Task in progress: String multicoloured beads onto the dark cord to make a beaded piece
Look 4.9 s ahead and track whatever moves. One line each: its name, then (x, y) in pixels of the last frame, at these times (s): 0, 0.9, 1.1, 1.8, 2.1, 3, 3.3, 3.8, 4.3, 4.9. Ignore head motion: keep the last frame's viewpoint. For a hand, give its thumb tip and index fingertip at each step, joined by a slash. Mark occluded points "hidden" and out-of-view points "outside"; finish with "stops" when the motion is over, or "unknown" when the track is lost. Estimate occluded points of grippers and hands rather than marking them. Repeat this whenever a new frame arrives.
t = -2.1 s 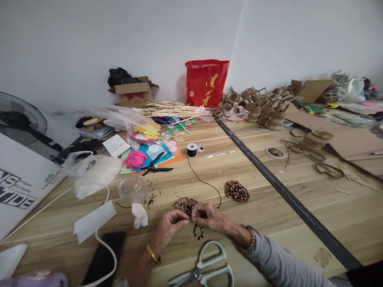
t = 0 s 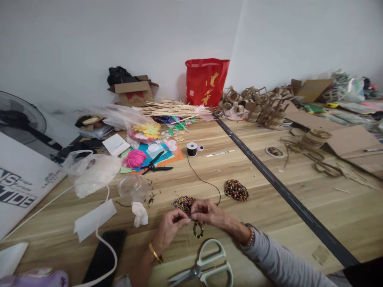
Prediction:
dark cord strung with multicoloured beads: (198, 231) (198, 232) (197, 233) (198, 232) (198, 232) (196, 231) (194, 230) (197, 216) (197, 216) (193, 219)
left hand: (191, 220)/(188, 223) (193, 219)/(189, 224) (193, 217)/(189, 222) (193, 213)/(192, 219) (194, 214)/(193, 220) (194, 216)/(194, 217) (199, 220)/(196, 224) (193, 216)/(191, 222) (188, 214)/(187, 223) (180, 216)/(180, 224)
right hand: (191, 218)/(193, 218) (194, 227)/(193, 223) (194, 224)/(195, 223) (195, 220)/(196, 219) (194, 219)/(196, 218) (193, 217)/(196, 217) (191, 220)/(194, 220) (218, 202)/(215, 205) (218, 203)/(216, 208) (217, 204)/(213, 208)

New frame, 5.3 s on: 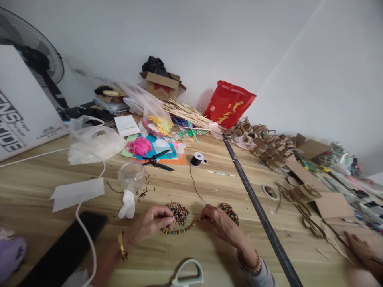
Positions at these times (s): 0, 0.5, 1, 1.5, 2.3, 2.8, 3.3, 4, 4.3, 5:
dark cord strung with multicoloured beads: (180, 231) (183, 225) (184, 226) (186, 224) (188, 225) (189, 221) (190, 223) (185, 211) (185, 203) (185, 206)
left hand: (174, 219)/(172, 228) (179, 213)/(175, 222) (200, 213)/(194, 218) (199, 213)/(191, 217) (195, 214)/(187, 217) (195, 211)/(187, 215) (195, 211)/(187, 213) (178, 193)/(175, 196) (163, 183)/(161, 183) (163, 182)/(161, 184)
right hand: (206, 219)/(202, 225) (201, 210)/(198, 215) (198, 213)/(196, 216) (196, 210)/(194, 217) (195, 212)/(191, 213) (193, 213)/(190, 206) (196, 210)/(193, 216) (203, 202)/(202, 210) (209, 198)/(207, 204) (211, 198)/(209, 203)

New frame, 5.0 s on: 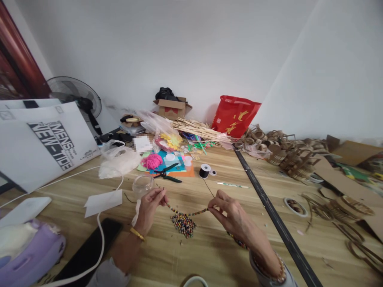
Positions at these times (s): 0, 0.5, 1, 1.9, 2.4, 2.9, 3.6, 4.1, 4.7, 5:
dark cord strung with multicoloured beads: (187, 214) (190, 229) (186, 233) (186, 232) (185, 232) (188, 223) (187, 220) (187, 229) (185, 237) (185, 238)
left hand: (168, 191)/(167, 193) (190, 218)/(188, 220) (195, 223)/(190, 224) (195, 222)/(188, 224) (194, 220)/(189, 222) (182, 205)/(179, 209) (174, 199)/(171, 203) (186, 214)/(183, 217) (192, 225)/(189, 227) (193, 228)/(189, 229)
right hand: (212, 207)/(209, 212) (199, 217)/(199, 221) (194, 219)/(194, 222) (195, 220)/(193, 223) (193, 220)/(191, 225) (201, 214)/(199, 218) (205, 213)/(203, 216) (195, 222)/(195, 225) (191, 223)/(190, 225) (192, 223)/(189, 225)

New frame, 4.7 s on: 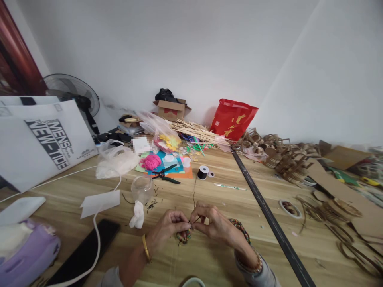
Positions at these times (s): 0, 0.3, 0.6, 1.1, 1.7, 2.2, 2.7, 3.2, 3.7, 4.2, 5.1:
dark cord strung with multicoloured beads: (184, 238) (184, 239) (184, 238) (186, 234) (187, 238) (187, 240) (187, 238) (184, 234) (183, 233) (184, 235) (183, 229)
left hand: (192, 226)/(189, 228) (193, 229)/(188, 230) (193, 229)/(189, 230) (191, 221)/(191, 225) (192, 225)/(191, 227) (192, 226)/(190, 227) (192, 225)/(192, 227) (192, 225)/(190, 227) (194, 231)/(190, 235) (192, 226)/(189, 231) (189, 217)/(186, 223)
right hand: (191, 224)/(190, 226) (191, 224)/(189, 226) (191, 222)/(190, 227) (196, 216)/(195, 220) (195, 216)/(195, 219) (197, 224)/(196, 225) (193, 225)/(190, 228) (191, 224)/(190, 229) (192, 224)/(192, 228) (195, 214)/(190, 211) (191, 221)/(189, 226)

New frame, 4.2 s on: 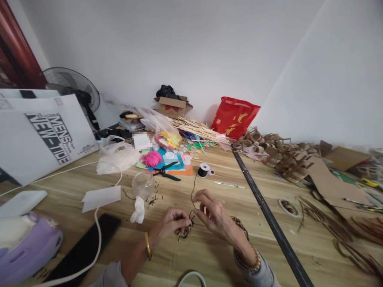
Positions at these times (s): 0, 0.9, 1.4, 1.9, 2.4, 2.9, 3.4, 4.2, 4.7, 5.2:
dark cord strung with multicoloured beads: (184, 230) (183, 225) (184, 225) (182, 225) (186, 223) (187, 224) (188, 223) (188, 219) stops
left hand: (193, 222)/(189, 227) (189, 213)/(186, 219) (191, 216)/(185, 219) (189, 218)/(185, 220) (189, 222)/(184, 220) (185, 213)/(186, 221) (187, 214)/(188, 222) (187, 211)/(184, 215) (186, 208)/(182, 213) (185, 211)/(183, 215)
right hand: (195, 211)/(191, 207) (192, 217)/(189, 222) (189, 220)/(188, 223) (184, 224)/(182, 228) (190, 210)/(188, 213) (188, 215)/(185, 213) (188, 217)/(186, 216) (192, 209)/(193, 212) (194, 212)/(194, 215) (195, 210)/(195, 213)

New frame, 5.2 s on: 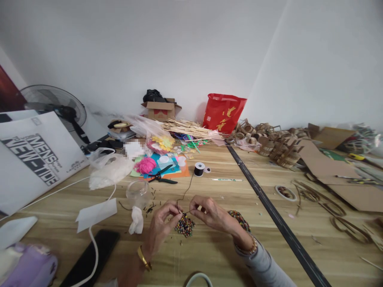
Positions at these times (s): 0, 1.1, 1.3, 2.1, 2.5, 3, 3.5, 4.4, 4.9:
left hand: (182, 215)/(179, 219) (185, 219)/(183, 224) (184, 219)/(184, 223) (190, 222)/(185, 221) (187, 216)/(186, 217) (186, 217)/(186, 221) (185, 212)/(185, 218) (185, 215)/(184, 218) (182, 215)/(187, 216)
right hand: (192, 211)/(192, 215) (186, 218)/(187, 223) (186, 217)/(186, 221) (187, 214)/(186, 218) (187, 214)/(187, 217) (185, 215)/(185, 219) (187, 214)/(185, 215) (188, 213)/(186, 216) (189, 215)/(188, 218)

